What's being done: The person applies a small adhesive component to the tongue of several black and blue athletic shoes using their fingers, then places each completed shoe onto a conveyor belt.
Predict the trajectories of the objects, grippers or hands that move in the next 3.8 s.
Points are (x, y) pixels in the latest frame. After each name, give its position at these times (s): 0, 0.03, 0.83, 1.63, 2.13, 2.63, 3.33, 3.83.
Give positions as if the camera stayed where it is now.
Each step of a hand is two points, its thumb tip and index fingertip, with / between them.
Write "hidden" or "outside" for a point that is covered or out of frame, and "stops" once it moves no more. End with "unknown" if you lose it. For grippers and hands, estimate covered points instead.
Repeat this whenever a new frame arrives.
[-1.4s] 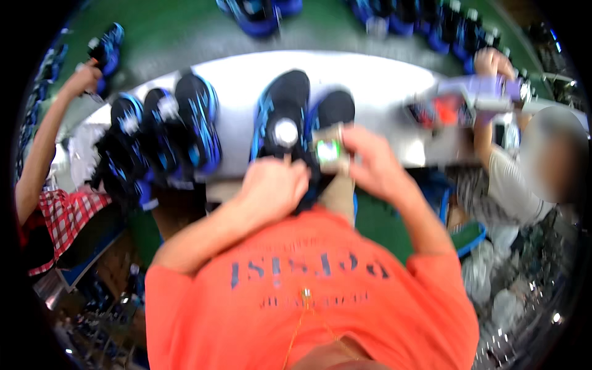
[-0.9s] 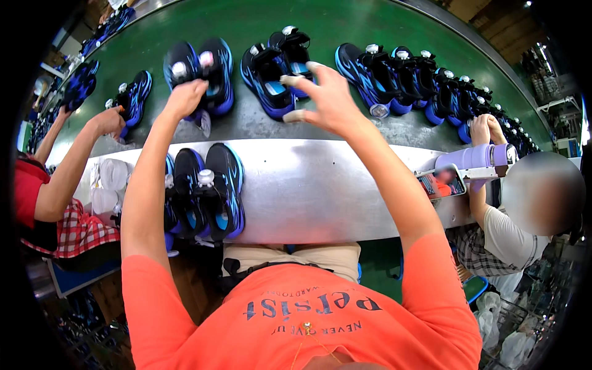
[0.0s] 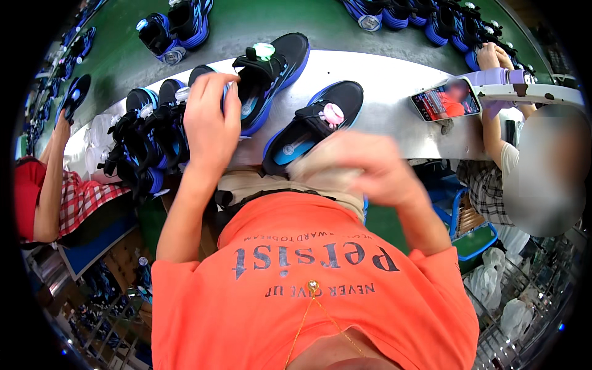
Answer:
black and blue shoe with green dial: (270, 79) (270, 79) (270, 79) (270, 79) (252, 115) (283, 111) (274, 108) (281, 108)
black and blue shoe with pink dial: (313, 125) (313, 125) (315, 124) (320, 120) (315, 137) (315, 137) (315, 137) (322, 132)
left hand: (240, 99)/(240, 86) (247, 104)/(247, 89) (298, 134)/(291, 143) (295, 142)/(298, 142) (239, 109)/(238, 102) (233, 99)/(237, 110) (260, 120)/(264, 130) (277, 116)/(286, 104)
right hand: (330, 177)/(310, 146) (349, 169)/(333, 133) (319, 141)/(304, 114) (303, 122)/(293, 91) (291, 112)/(260, 83) (284, 112)/(265, 98) (274, 105)/(278, 92) (324, 150)/(318, 120)

